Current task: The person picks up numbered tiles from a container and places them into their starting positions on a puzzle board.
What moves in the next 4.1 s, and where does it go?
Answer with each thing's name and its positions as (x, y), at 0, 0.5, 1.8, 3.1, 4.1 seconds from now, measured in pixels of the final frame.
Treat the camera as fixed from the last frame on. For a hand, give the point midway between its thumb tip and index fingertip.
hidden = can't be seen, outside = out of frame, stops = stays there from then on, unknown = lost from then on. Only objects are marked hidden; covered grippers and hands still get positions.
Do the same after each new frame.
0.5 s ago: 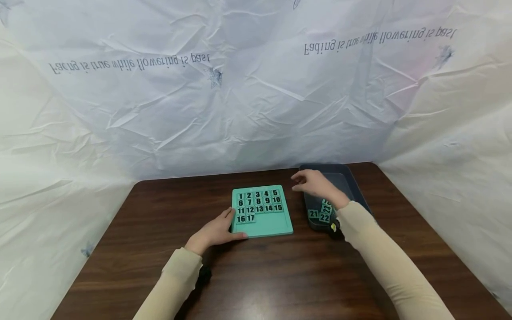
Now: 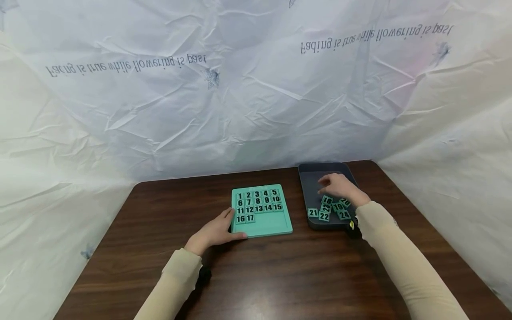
green number 18 tile: (326, 200) (326, 199) (325, 197) (289, 190) (263, 203)
right hand: (321, 188) (326, 196) (326, 198) (291, 191) (264, 205)

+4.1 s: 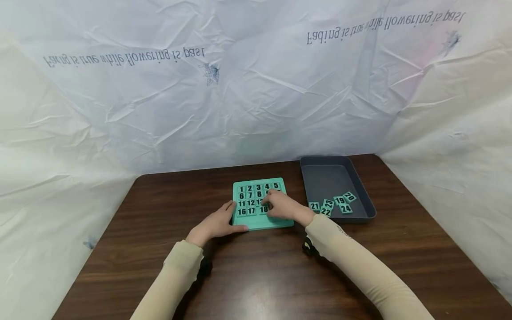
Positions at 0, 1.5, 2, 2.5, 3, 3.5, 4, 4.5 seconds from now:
green number 19 tile: (340, 200) (340, 200) (340, 200) (351, 205) (348, 203) (335, 187) (301, 193) (290, 216)
right hand: (265, 211) (319, 182) (341, 196) (346, 204) (345, 202) (333, 188) (298, 193) (286, 217)

